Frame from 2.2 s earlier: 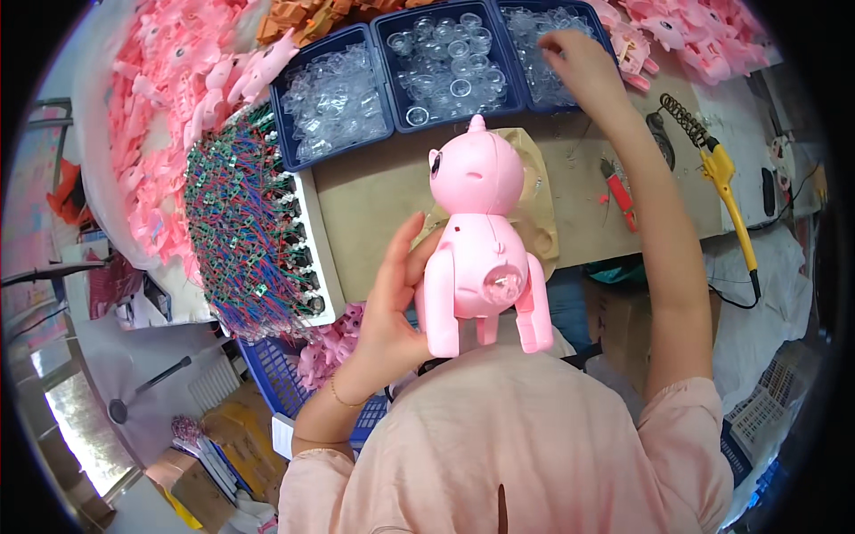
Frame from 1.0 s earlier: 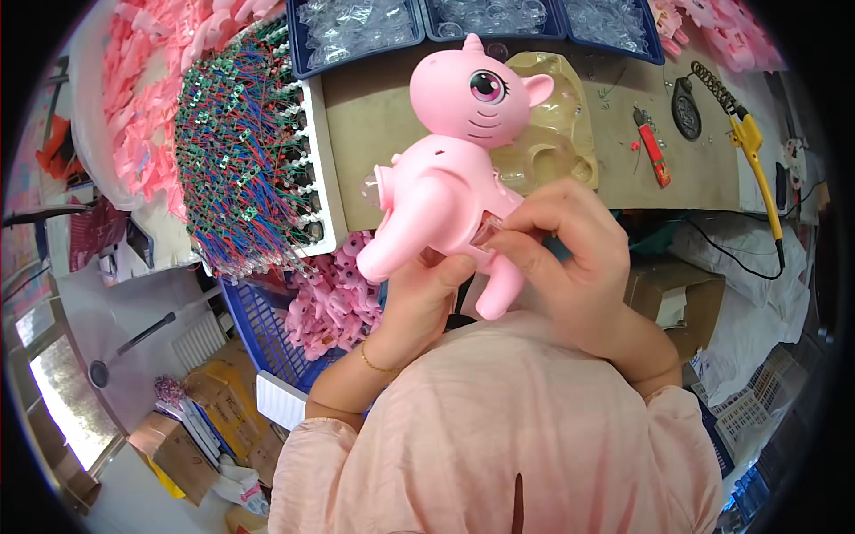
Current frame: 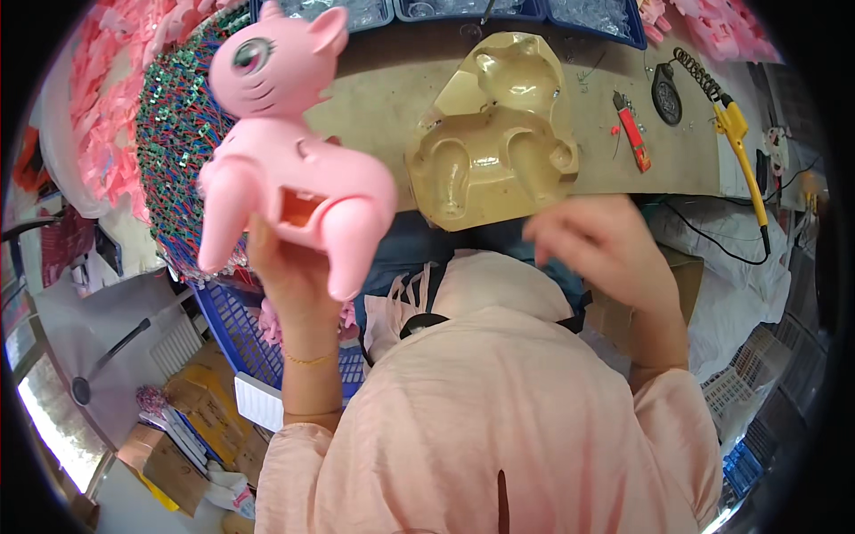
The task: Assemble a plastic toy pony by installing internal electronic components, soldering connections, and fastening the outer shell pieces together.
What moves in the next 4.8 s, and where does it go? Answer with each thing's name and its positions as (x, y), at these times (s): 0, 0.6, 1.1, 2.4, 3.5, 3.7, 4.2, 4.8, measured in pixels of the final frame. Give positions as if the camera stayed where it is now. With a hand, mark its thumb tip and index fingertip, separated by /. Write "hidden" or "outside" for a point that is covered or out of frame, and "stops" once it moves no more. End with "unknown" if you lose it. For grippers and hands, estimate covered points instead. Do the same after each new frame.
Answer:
assembled pink toy pony: (287, 160) (302, 189) (306, 213) (422, 142) (449, 187) (521, 207) (445, 165) (522, 289)
left hand: (240, 212)/(284, 142) (244, 252)/(300, 179) (249, 278)/(295, 191) (435, 220)/(398, 132) (454, 237)/(444, 167) (485, 252)/(457, 190) (449, 200)/(443, 153) (529, 347)/(521, 278)
right hand: (542, 243)/(533, 239) (549, 260)/(552, 251) (454, 169)/(447, 149) (587, 254)/(590, 219) (633, 110)/(586, 63) (721, 152)/(582, 124) (623, 107)/(562, 78) (550, 335)/(510, 289)

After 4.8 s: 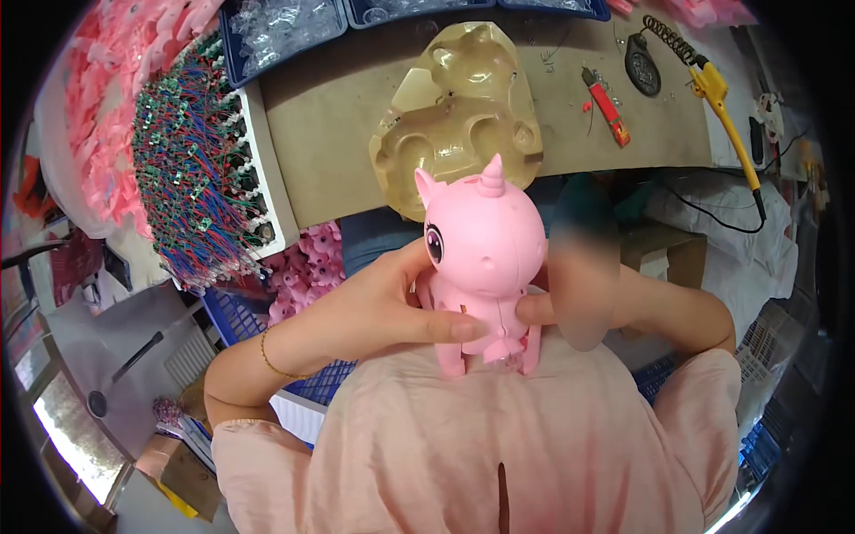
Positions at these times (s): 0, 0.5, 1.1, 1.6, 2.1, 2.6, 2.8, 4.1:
assembled pink toy pony: (484, 274) (495, 197) (241, 347) hidden hidden hidden hidden hidden
left hand: (490, 330)/(489, 263) (501, 371)/(434, 135) (232, 332)/(206, 283) (309, 63)/(325, 51) outside outside outside (302, 128)/(302, 91)
right hand: (512, 318)/(475, 275) (491, 272)/(486, 161) (517, 131)/(501, 110) outside outside outside outside (428, 164)/(404, 107)

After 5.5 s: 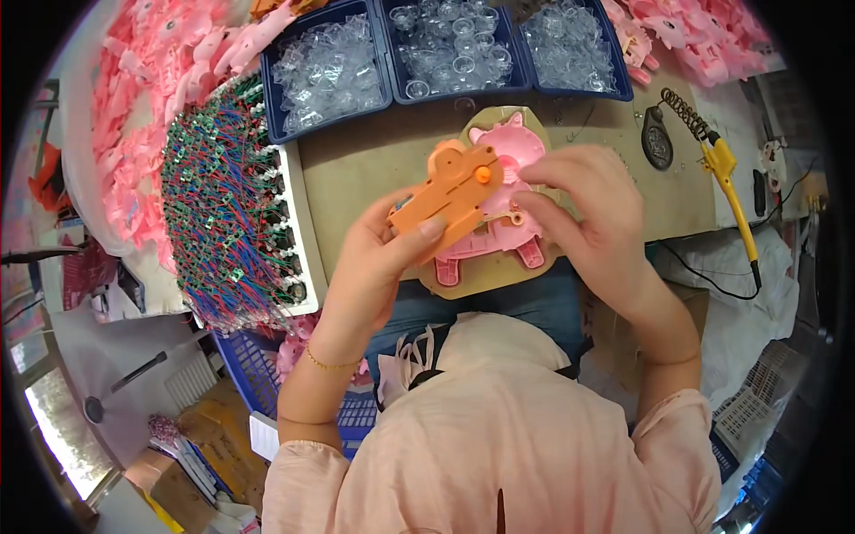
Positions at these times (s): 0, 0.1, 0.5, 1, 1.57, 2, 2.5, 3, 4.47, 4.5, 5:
orange motor gearbox: (449, 198) (455, 186) (482, 192) (503, 261) (500, 216) stops
wired circuit board with speaker: hidden hidden hidden hidden hidden hidden (249, 293) (363, 192) (376, 226) (382, 226) (382, 220)
left hand: (436, 217)/(431, 185) (459, 211)/(447, 175) (476, 216)/(467, 191) (493, 286)/(503, 234) (485, 269)/(464, 217) (251, 230)/(240, 230) (214, 275)/(212, 242) (341, 155)/(338, 132) (370, 257)/(349, 217) (378, 252)/(361, 214) (376, 235)/(369, 229)
right hand: (529, 197)/(532, 171) (510, 177)/(514, 157) (531, 186)/(535, 173) (532, 275)/(527, 225) (565, 196)/(553, 163) (581, 194)/(565, 180) (500, 278)/(482, 281) (434, 211)/(431, 194) (417, 241)/(406, 221) (422, 241)/(408, 224) (570, 257)/(571, 235)

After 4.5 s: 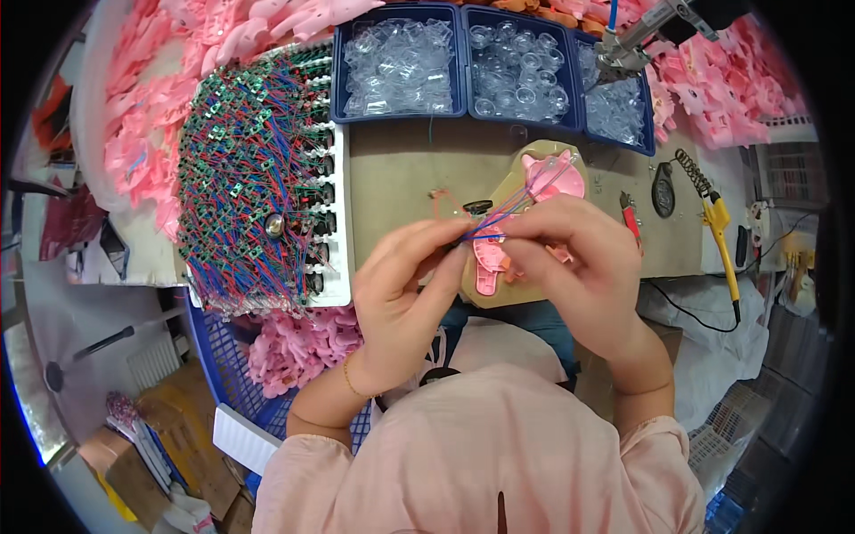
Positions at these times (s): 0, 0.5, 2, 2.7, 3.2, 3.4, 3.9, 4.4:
wired circuit board with speaker: (476, 232) (434, 226) (480, 269) (484, 269) (487, 275) stops
yellow soldering gun: (717, 216) (717, 216) (679, 291) (604, 368) (584, 353) (580, 354) (587, 359) (608, 364)
left hand: (459, 256)/(453, 217) (426, 240)/(420, 232) (498, 291)/(497, 280) (507, 277)/(503, 274) stops
right hand: (513, 254)/(510, 236) (594, 286)/(599, 268) (689, 321)/(699, 290) (592, 414)/(638, 360) (572, 396)/(598, 369) (581, 390)/(581, 342) (576, 409)/(609, 377) (606, 405)/(603, 357)

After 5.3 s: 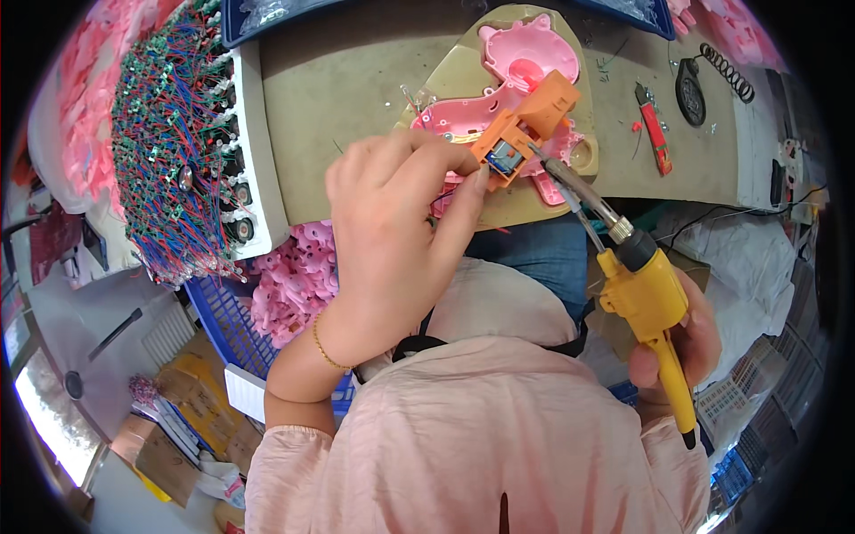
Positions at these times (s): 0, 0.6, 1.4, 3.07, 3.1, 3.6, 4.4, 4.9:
yellow soldering gun: (645, 294) (626, 281) (656, 275) (622, 292) (624, 292) (617, 294) (685, 253) (732, 225)
left hand: (473, 182)/(464, 174) (478, 176)/(461, 175) (448, 172)/(434, 157) (479, 201)/(477, 192) (479, 201)/(477, 192) (476, 192)/(470, 186) (366, 209)/(362, 183) (392, 151)/(415, 117)
right hand: (633, 373)/(682, 295) (612, 356)/(671, 307) (657, 388)/(702, 297) (606, 356)/(657, 317) (606, 355)/(658, 315) (602, 361)/(658, 316) (683, 314)/(720, 267) (735, 263)/(747, 233)

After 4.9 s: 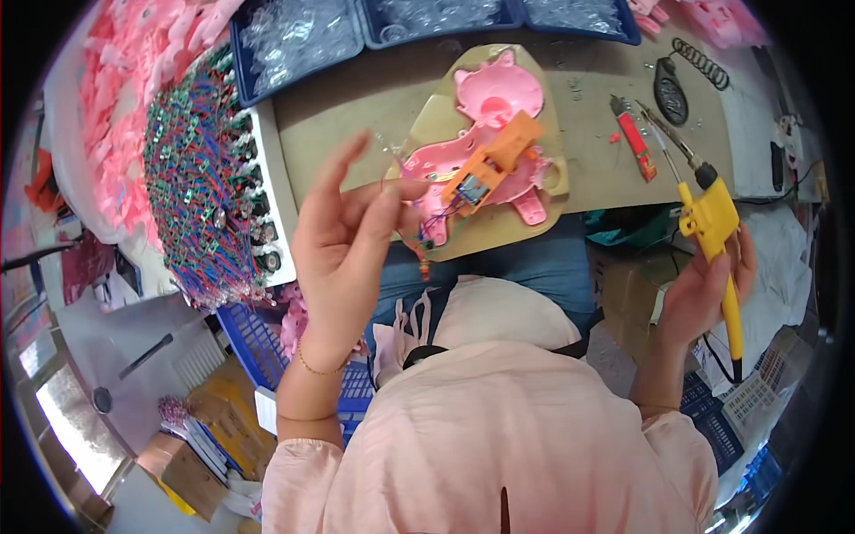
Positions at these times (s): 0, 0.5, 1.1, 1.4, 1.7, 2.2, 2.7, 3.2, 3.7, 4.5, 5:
orange motor gearbox: (492, 164) (473, 168) (469, 153) (469, 153) (469, 153) (469, 153) (469, 153) (469, 153) (471, 161) (474, 172) (474, 172)
wired circuit board with speaker: (421, 238) (425, 229) (440, 205) (444, 206) hidden hidden hidden (430, 225) (406, 219) (411, 179) (421, 193)
yellow soldering gun: (712, 218) (706, 218) (652, 243) (621, 255) (616, 255) (604, 261) (698, 216) (739, 116) stops
left hand: (384, 195)/(400, 164) (443, 156)/(445, 141) (486, 187)/(480, 181) (482, 185)/(473, 185) (492, 184)/(483, 187) (487, 187)/(475, 190) (473, 186)/(461, 186) (377, 192)/(372, 173) (398, 222)/(388, 203) (419, 200)/(409, 173) (425, 213)/(405, 185)
right hand: (725, 255)/(737, 223) (720, 254)/(731, 224) (674, 337)/(692, 247) (624, 309)/(664, 256) (614, 315)/(641, 270) (606, 329)/(650, 276) (697, 267)/(717, 220) (725, 159)/(726, 150) (491, 137)/(490, 125) (486, 148)/(466, 110) (447, 192)/(446, 182)

